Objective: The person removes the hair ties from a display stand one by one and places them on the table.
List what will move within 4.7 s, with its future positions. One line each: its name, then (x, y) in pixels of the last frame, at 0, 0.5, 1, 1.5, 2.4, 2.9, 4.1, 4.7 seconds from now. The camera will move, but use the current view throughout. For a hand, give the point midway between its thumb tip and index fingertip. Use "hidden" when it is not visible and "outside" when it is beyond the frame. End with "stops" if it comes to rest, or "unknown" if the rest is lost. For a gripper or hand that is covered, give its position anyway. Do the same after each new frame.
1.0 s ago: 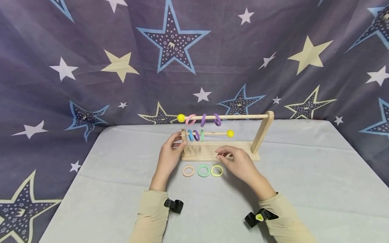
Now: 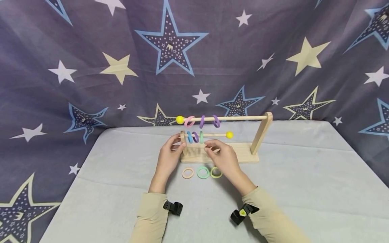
green hair tie: (201, 137) (201, 138) (202, 138) (204, 137) (211, 137) (215, 137) (226, 137) (228, 137)
right hand: (201, 146) (197, 144) (197, 144) (200, 143) (208, 142) (212, 142) (222, 142) (224, 141)

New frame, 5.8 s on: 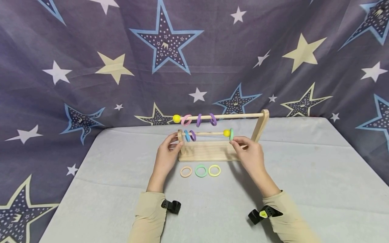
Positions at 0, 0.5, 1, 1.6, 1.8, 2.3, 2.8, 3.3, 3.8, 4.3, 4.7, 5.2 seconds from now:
green hair tie: (232, 136) (235, 138) (236, 142) (235, 146) (233, 149) (229, 156) (229, 162) (230, 165) (230, 166) (228, 169) stops
right hand: (227, 140) (231, 143) (233, 147) (233, 151) (231, 154) (229, 161) (231, 166) (231, 168) (231, 170) (230, 171) (230, 167) (227, 162)

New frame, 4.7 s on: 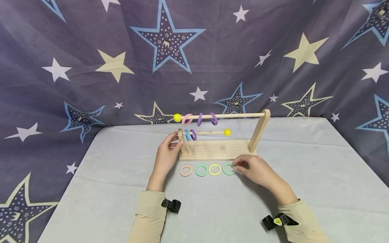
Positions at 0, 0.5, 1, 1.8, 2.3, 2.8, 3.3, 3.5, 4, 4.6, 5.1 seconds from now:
right hand: (230, 166) (227, 161) (225, 156) (213, 150) (206, 146) (199, 144) (196, 141) (195, 140) (192, 140) (189, 140) (189, 141)

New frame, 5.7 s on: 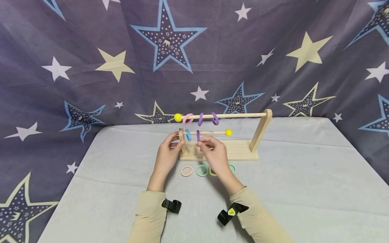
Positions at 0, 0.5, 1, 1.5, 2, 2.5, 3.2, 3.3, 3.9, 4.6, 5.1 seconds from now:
purple hair tie: (198, 136) (203, 135) (208, 136) (214, 136) (220, 135) (225, 134) (231, 134) (231, 134) (234, 139) (237, 152) (240, 158)
right hand: (194, 142) (199, 141) (204, 141) (210, 140) (216, 140) (221, 139) (226, 138) (226, 139) (231, 144) (236, 156) (240, 164)

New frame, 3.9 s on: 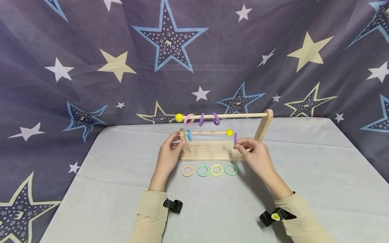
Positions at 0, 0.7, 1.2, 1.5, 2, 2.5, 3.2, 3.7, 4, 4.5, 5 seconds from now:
purple hair tie: (235, 139) (238, 152) (241, 159) (243, 163) (245, 166) (245, 167) stops
right hand: (232, 144) (237, 156) (241, 164) (243, 168) (246, 170) (245, 170) (245, 171) (241, 168) (235, 167) (228, 163) (220, 162)

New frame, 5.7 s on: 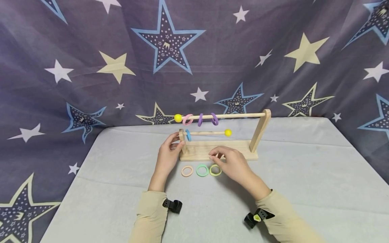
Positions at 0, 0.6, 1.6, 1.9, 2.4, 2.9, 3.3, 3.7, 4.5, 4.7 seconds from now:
blue hair tie: (188, 135) (188, 135) (189, 134) (188, 134) (188, 135) (187, 136) (188, 136) (192, 136) (201, 135) (204, 135)
right hand: (206, 156) (196, 146) (187, 140) (187, 140) (184, 142) (183, 143) (186, 143) (188, 142) (197, 142) (201, 142)

